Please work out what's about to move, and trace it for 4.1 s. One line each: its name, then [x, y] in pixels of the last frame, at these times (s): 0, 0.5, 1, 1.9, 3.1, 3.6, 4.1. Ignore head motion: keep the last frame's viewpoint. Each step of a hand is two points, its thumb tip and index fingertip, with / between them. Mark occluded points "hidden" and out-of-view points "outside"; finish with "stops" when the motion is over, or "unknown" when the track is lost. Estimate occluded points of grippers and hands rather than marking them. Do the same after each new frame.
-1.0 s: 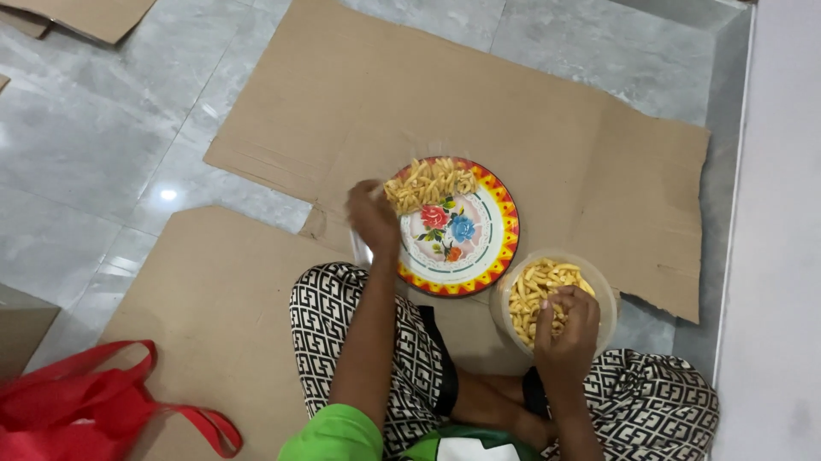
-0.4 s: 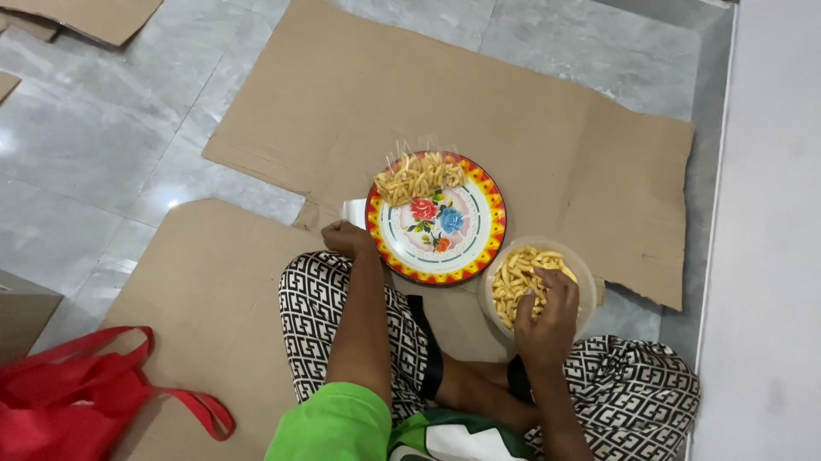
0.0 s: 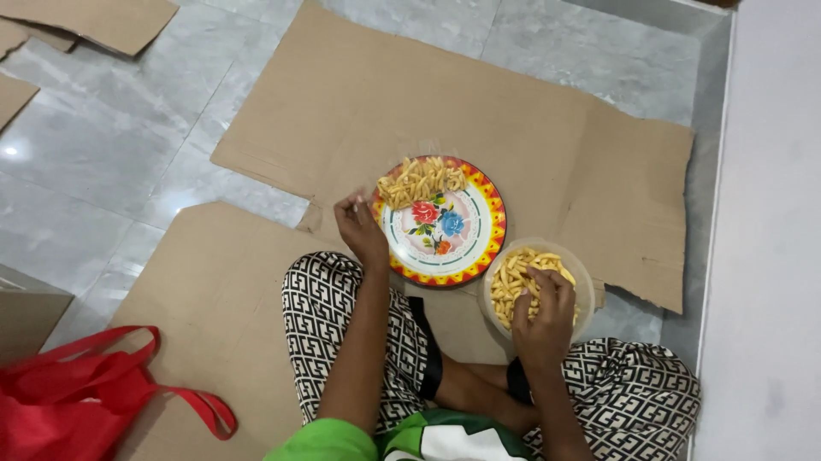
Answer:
small clear plastic bag: [362, 200] [477, 241] [513, 259] [507, 287] [511, 289] [511, 289] [510, 282]
left hand: [361, 198]/[360, 201] [484, 248]/[474, 226] [509, 266]/[502, 242] [496, 294]/[510, 267] [498, 295]/[518, 254] [500, 300]/[522, 269] [505, 292]/[520, 265]
right hand: [527, 289]/[525, 270] [516, 289]/[506, 278] [557, 283]/[554, 262] [516, 300]/[511, 290] [512, 314]/[498, 290] [522, 310]/[502, 304] [529, 311]/[513, 291]

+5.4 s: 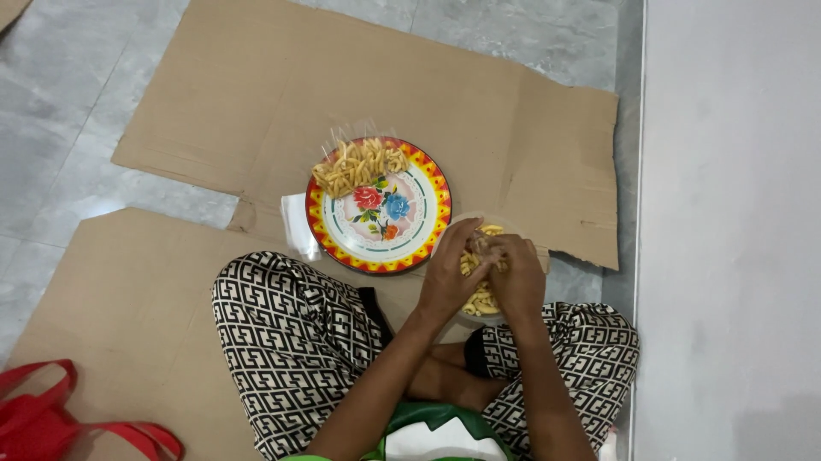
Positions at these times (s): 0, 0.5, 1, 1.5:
right hand: [487, 264]/[487, 245] [532, 259]/[543, 256] [522, 256]/[517, 252] [517, 268]/[516, 253]

